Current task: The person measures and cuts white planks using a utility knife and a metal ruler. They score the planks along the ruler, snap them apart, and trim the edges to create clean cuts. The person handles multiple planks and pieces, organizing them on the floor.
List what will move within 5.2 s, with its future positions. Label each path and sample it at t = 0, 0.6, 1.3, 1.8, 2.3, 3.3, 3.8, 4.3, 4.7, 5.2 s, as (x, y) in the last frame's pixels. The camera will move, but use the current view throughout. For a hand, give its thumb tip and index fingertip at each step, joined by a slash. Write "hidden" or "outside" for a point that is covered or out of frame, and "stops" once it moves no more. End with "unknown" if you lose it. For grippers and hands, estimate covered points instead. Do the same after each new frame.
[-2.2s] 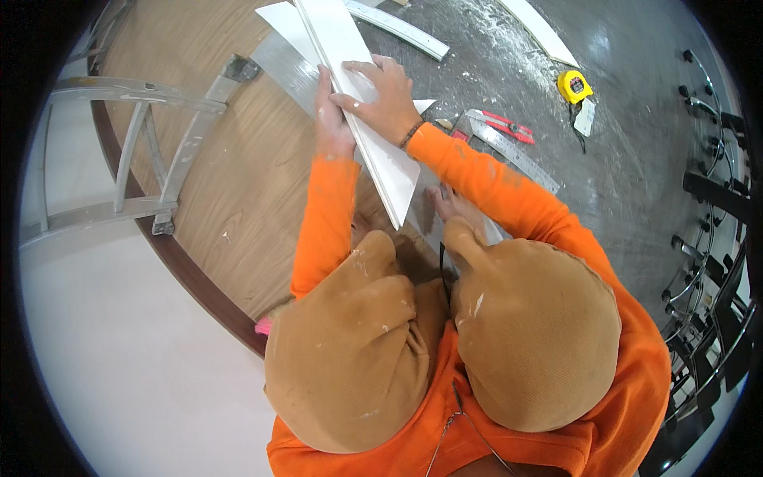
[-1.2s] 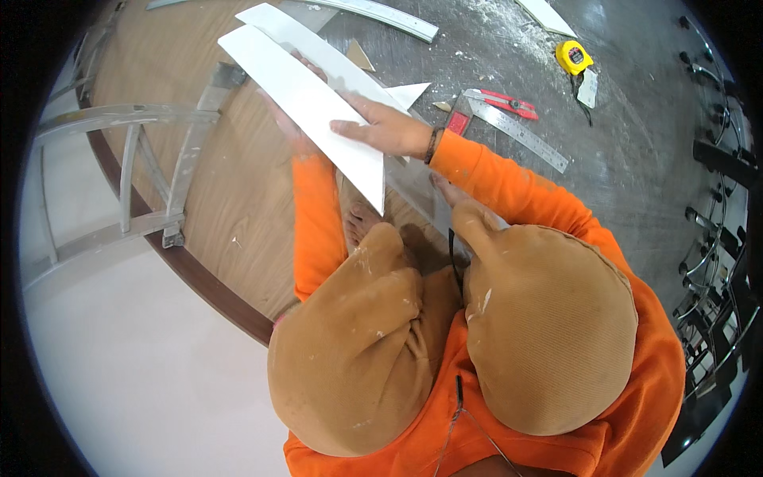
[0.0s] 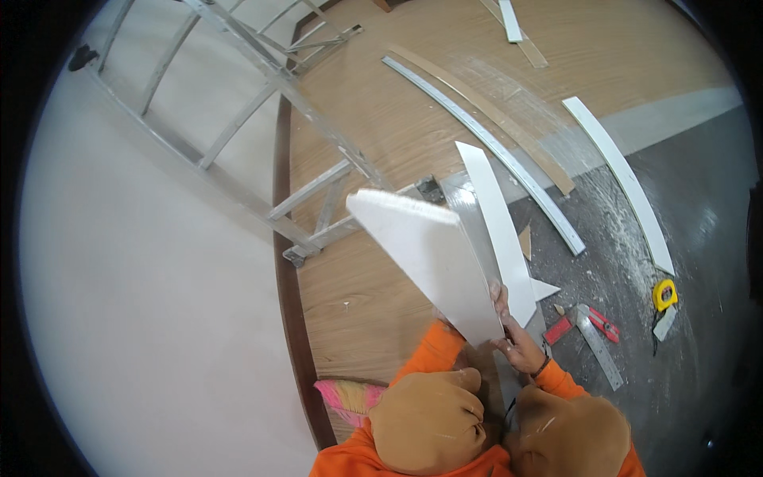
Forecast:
stacked white mitred planks with brown backing: (435, 260) (407, 279) (448, 239) (483, 211) (479, 218) (455, 232) (461, 245) (464, 241) stops
left hand: (457, 287)/(483, 302) (445, 289)/(461, 301) (436, 283)/(474, 252) (469, 240)/(485, 225) (480, 240)/(467, 218) (466, 217)/(445, 202) (470, 222)/(444, 208) (475, 228)/(444, 210) (455, 273)/(445, 262) outside
right hand: (492, 344)/(492, 321) (492, 340)/(491, 319) (487, 333)/(487, 307) (535, 298)/(543, 270) (614, 328)/(626, 313) (599, 345)/(609, 335) (572, 358)/(580, 344) (517, 371)/(516, 354) (548, 379)/(551, 366) unknown

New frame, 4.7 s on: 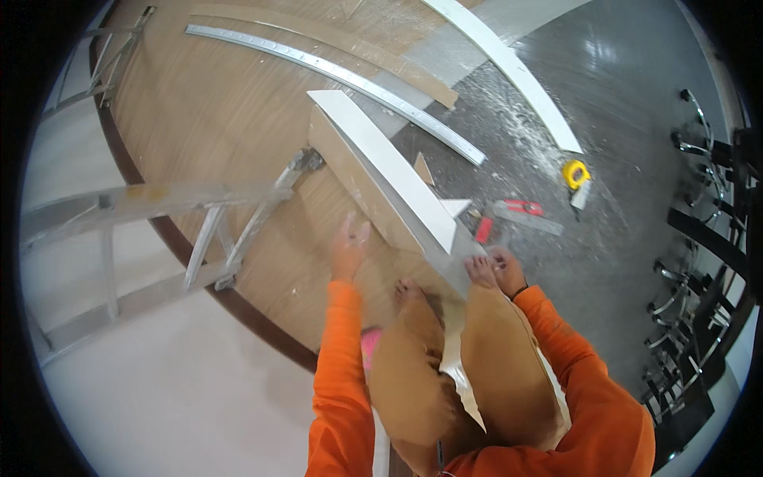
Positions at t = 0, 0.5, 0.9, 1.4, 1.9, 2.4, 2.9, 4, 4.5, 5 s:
left hand: (368, 229)/(352, 218) (427, 452)/(430, 446) outside (571, 463)/(570, 455) (536, 467)/(534, 458) outside/(477, 473) outside (279, 378)/(289, 364) (300, 276)/(284, 236) (308, 280)/(288, 247)
right hand: (490, 270)/(487, 258) (599, 393)/(600, 380) (611, 344)/(605, 333) (568, 418)/(559, 412) (541, 437)/(530, 431) (594, 371)/(588, 358) (562, 446)/(566, 413) (460, 191)/(464, 169) (394, 116)/(389, 84) (393, 113)/(388, 87)

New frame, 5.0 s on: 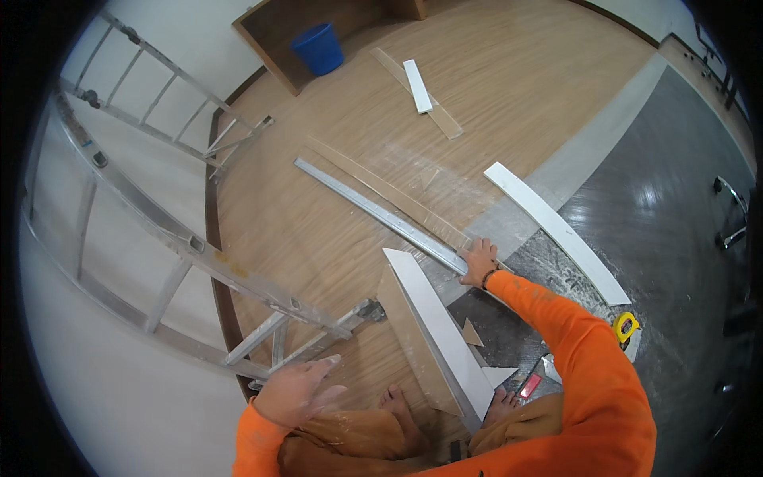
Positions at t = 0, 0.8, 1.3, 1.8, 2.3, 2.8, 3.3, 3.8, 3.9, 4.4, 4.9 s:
short white plank stacked on a brown strip: (417, 86) (417, 86) (411, 86) (414, 87) (400, 134) (433, 197) (449, 207) (460, 207) (488, 221) (558, 282) (548, 283)
long metal straightedge: (405, 230) (405, 230) (405, 230) (405, 230) (405, 230) (405, 230) (405, 230) (405, 230) (405, 230) (442, 251) (454, 265)
left hand: (341, 392)/(335, 360) (355, 233)/(345, 230) (373, 237)/(356, 228) (376, 236)/(358, 229) (370, 232)/(353, 225) (362, 223)/(346, 220) (388, 258)/(377, 245) (406, 286)/(400, 274) (427, 265)/(433, 258) (458, 245)/(459, 246) (450, 248)/(459, 245)
right hand: (460, 282)/(459, 257) (465, 187)/(474, 167) (433, 116)/(443, 103) (444, 115)/(450, 101) (461, 179)/(464, 163) (488, 263)/(488, 237) (478, 252)/(479, 217) (483, 233)/(484, 208) (509, 247)/(511, 217) (553, 306)/(561, 268) (547, 315)/(557, 276)

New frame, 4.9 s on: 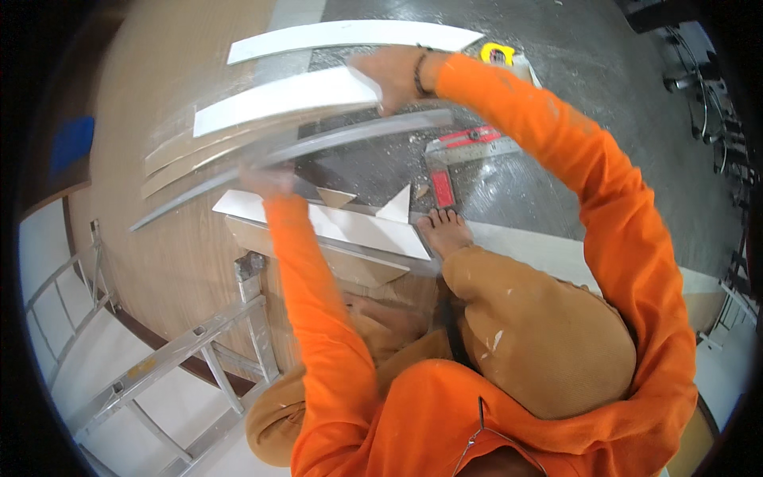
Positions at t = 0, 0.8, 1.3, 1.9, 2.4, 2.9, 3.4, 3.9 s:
short white plank stacked on a brown strip: (286, 94) (299, 170) (275, 141) (174, 114) hidden (231, 368) (247, 367) (251, 365)
long metal straightedge: (274, 157) (271, 202) (242, 181) (138, 220) hidden (113, 323) (212, 346) (214, 360)
long brown board strip: (244, 140) (214, 189) (178, 165) hidden hidden hidden hidden hidden
white triangular offcut: (397, 207) (397, 207) (397, 207) (397, 207) (397, 207) (400, 208) (399, 198) (359, 208)
left hand: (245, 152)/(256, 140) (265, 194)/(288, 158) (246, 164)/(242, 145) (72, 180)/(108, 86) unknown
right hand: (383, 116)/(358, 72) (395, 209)/(379, 163) (395, 198)/(382, 135) (383, 187)/(351, 98) outside (426, 214)/(413, 209) (422, 195)/(414, 188) (366, 191)/(345, 199)

